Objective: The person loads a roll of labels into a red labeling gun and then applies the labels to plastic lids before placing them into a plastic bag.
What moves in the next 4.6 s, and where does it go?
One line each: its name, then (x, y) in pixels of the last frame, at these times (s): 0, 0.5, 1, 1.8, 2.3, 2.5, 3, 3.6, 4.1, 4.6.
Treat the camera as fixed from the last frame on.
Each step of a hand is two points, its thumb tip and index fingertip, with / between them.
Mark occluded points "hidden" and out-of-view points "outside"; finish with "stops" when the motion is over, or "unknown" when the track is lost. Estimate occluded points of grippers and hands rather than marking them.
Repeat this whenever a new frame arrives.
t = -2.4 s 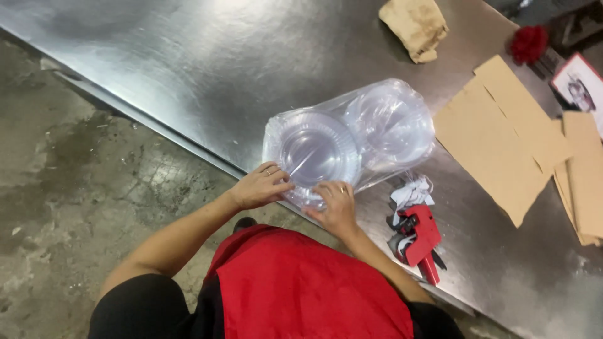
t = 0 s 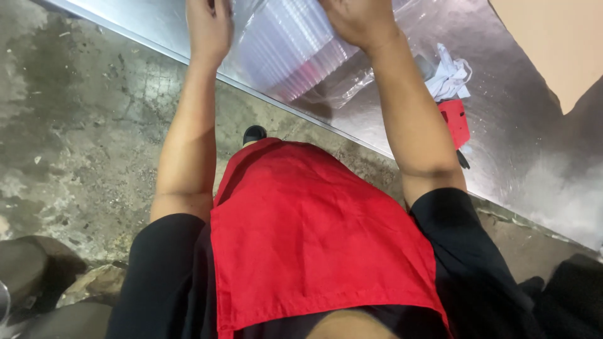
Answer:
bagged stack of clear plastic lids: (287, 42) (300, 53) (264, 33) (268, 33) (297, 57) stops
red labeling gun: (452, 124) (452, 124) (452, 124) (452, 124) (441, 138) (453, 143) (455, 151) (437, 143) (356, 150) (344, 130)
clear plastic lid: hidden hidden hidden (266, 17) (285, 32) stops
left hand: outside/(222, 4) outside (216, 24)/(220, 24) (196, 53)/(220, 61) (263, 84)/(263, 87) (311, 109)/(312, 106) (376, 120)/(379, 112) (354, 92)/(363, 80) (288, 91)/(308, 65) (261, 98)/(299, 72)

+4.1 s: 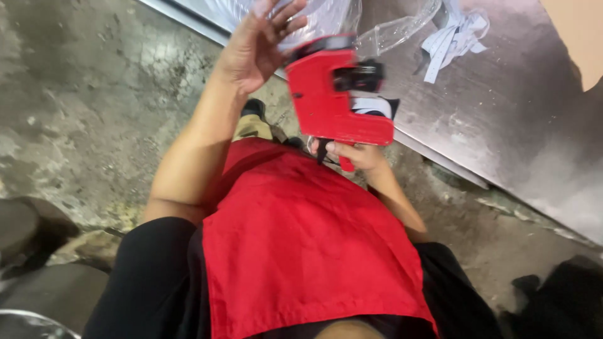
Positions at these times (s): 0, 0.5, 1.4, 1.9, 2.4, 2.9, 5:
red labeling gun: (337, 96) (327, 75) (281, 28) (402, 63) (406, 96) stops
left hand: (259, 14)/outside (221, 10)/outside outside outside outside outside outside
right hand: (328, 145)/(320, 136) (318, 121)/(316, 113) (267, 83)/(270, 79) (374, 100)/(395, 90) (366, 18)/outside outside (369, 48)/(404, 61)

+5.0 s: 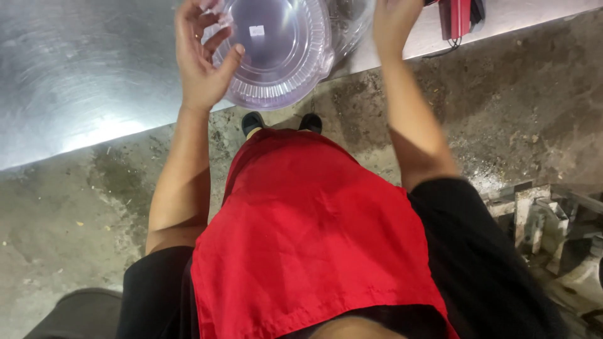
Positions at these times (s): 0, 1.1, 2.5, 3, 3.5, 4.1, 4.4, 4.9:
clear plastic lid: (261, 36) (234, 14) hidden hidden hidden (228, 5) stops
left hand: (243, 48)/(206, 5) (331, 44)/(320, 11) unknown
right hand: (379, 4)/outside (347, 30)/outside (336, 48)/(363, 8) (274, 15)/(276, 19) (267, 24)/(278, 21) (298, 39)/(299, 36) (347, 42)/(345, 33) (341, 57)/(363, 20)

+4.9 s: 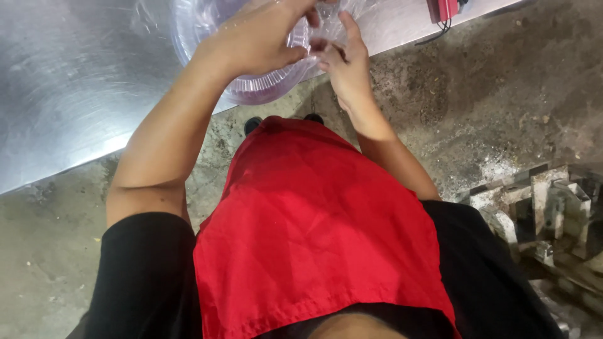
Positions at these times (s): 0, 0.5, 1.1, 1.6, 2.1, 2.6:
clear plastic lid: (207, 9) (199, 6) outside outside outside outside
left hand: (300, 55)/(309, 22) (296, 63)/(323, 17) (305, 24)/outside (300, 16)/outside (298, 9)/outside (293, 1)/outside
right hand: (328, 46)/(346, 7) (321, 55)/(332, 24) (309, 15)/(300, 0) (303, 6)/outside (305, 8)/outside (304, 3)/outside

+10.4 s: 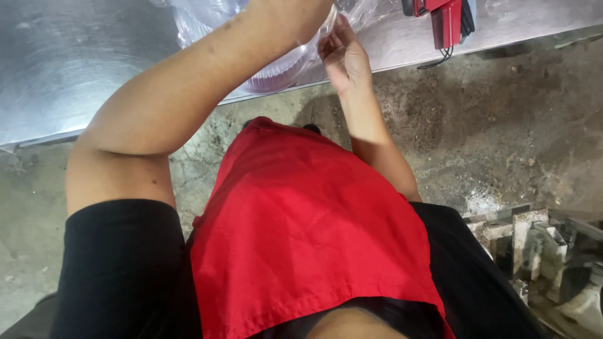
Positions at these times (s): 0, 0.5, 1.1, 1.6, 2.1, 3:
right hand: (338, 25)/(339, 12) (336, 23)/(334, 9) (332, 26)/(327, 15) (335, 19)/(334, 18) (341, 15)/(338, 5) (336, 2)/(331, 0)

